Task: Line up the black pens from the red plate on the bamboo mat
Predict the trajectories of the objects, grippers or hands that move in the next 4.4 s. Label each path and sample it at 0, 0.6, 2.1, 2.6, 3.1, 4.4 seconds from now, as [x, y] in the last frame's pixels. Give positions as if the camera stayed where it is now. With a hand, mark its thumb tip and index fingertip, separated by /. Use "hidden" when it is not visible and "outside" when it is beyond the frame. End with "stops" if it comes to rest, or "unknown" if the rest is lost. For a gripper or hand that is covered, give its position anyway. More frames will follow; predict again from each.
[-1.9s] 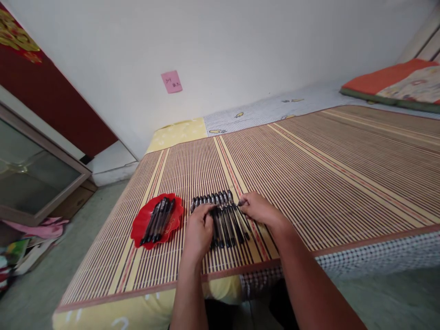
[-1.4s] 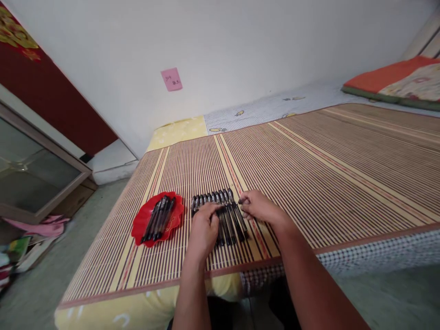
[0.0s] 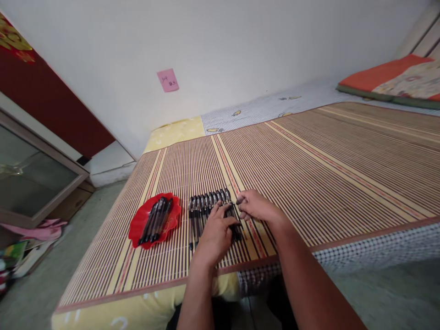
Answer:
left hand: [225, 230]/[242, 224] [210, 216]/[222, 207] [180, 200]/[203, 194] [183, 203]/[184, 216] [181, 203]/[180, 221] [160, 215]/[155, 217]
right hand: [240, 209]/[238, 205] [239, 203]/[238, 202] [253, 169]/[237, 177] [271, 171]/[269, 172] [270, 171]/[268, 173] [268, 168]/[265, 169]

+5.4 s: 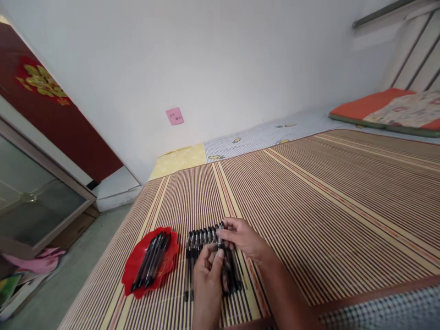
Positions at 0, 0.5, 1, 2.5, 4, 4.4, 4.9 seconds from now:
black pen: [221, 244] [224, 258] [215, 253] [233, 268] [244, 255] stops
left hand: [225, 248]/[223, 250] [226, 252]/[222, 254] [223, 250]/[219, 253] [237, 261]/[232, 270] [249, 274]/[259, 264] [254, 279]/[261, 265] [253, 280]/[259, 265]
right hand: [214, 231]/[223, 236] [237, 215]/[239, 219] [220, 231]/[222, 233] [240, 213]/[240, 213] [236, 236]/[235, 235] [238, 237]/[236, 237] [242, 229]/[236, 227]

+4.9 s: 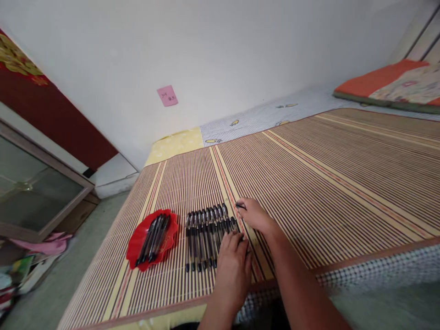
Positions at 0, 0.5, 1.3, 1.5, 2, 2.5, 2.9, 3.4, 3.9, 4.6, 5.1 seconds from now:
left hand: [248, 252]/[254, 239] [248, 252]/[253, 242] [247, 253]/[253, 243] [247, 253]/[252, 244] [247, 253]/[252, 242] [241, 250]/[248, 242] [223, 249]/[230, 256] [208, 248]/[214, 266] [197, 240]/[198, 254] [154, 239]/[151, 241] [153, 239]/[151, 243]
right hand: [238, 209]/[233, 207] [236, 201]/[235, 199] [235, 206]/[231, 205] [235, 206]/[230, 205] [234, 207]/[227, 206] [236, 205]/[229, 206] [237, 204]/[233, 207] [237, 202]/[235, 205] stops

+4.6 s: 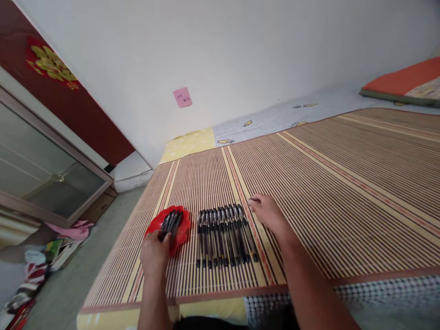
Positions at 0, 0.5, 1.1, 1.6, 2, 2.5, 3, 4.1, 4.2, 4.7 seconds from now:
black pen: [166, 227] [166, 227] [233, 229] [234, 221] [223, 234] [222, 234] [227, 235] [223, 235] [222, 235] [224, 239]
left hand: [168, 232]/[164, 234] [167, 232]/[165, 236] [232, 230]/[234, 240] [241, 226]/[237, 230] [225, 227]/[223, 228] [224, 229]/[223, 228] [229, 228]/[228, 230] [224, 230]/[226, 231] [223, 228]/[227, 233] [223, 230]/[223, 233]
right hand: [249, 200]/[247, 203] [249, 200]/[246, 202] [237, 205]/[236, 203] [239, 205]/[240, 202] [251, 199]/[252, 194] [250, 205]/[247, 203] [248, 208]/[244, 205] [220, 215]/[223, 217] [220, 216]/[223, 218] [220, 219]/[223, 222]

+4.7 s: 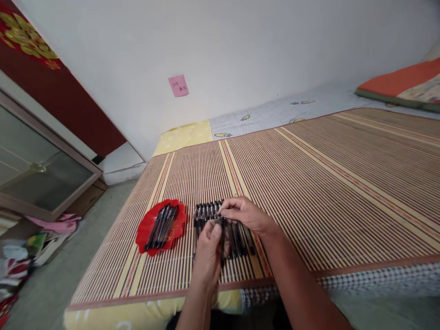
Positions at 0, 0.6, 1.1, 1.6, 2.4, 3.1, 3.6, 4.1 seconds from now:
black pen: [222, 233] [224, 240] [229, 248] [241, 224] [252, 226] stops
left hand: [222, 224]/[221, 227] [224, 226]/[228, 231] [234, 232]/[235, 242] [243, 221]/[239, 231] [254, 238]/[259, 226] [259, 246]/[264, 231] [257, 247]/[262, 238] [258, 247]/[263, 238]
right hand: [219, 213]/[221, 216] [221, 208]/[223, 212] [278, 171]/[278, 173] [235, 212]/[237, 213] [245, 208]/[249, 214] [254, 212]/[253, 214] stops

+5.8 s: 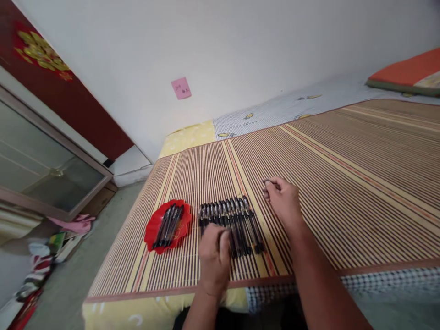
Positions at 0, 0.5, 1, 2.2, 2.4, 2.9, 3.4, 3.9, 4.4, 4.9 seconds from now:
black pen: hidden [173, 218] [208, 208] [239, 219] [236, 217] [237, 219] [239, 219] [239, 222] [244, 222] [253, 220]
left hand: [221, 234]/[226, 237] [178, 222]/[174, 223] [210, 210]/[206, 211] [245, 215]/[239, 220] [241, 214]/[236, 217] [239, 212]/[241, 219] [244, 214]/[237, 221] [242, 214]/[240, 223] [246, 219]/[243, 231] [257, 219]/[253, 229]
right hand: [267, 183]/[263, 183] [264, 182]/[261, 183] [249, 185]/[244, 187] [274, 178]/[274, 180] [236, 199]/[239, 201] [237, 197]/[241, 201] [237, 198]/[241, 203] [239, 195]/[242, 199] [270, 174]/[272, 180] [257, 199]/[260, 204]

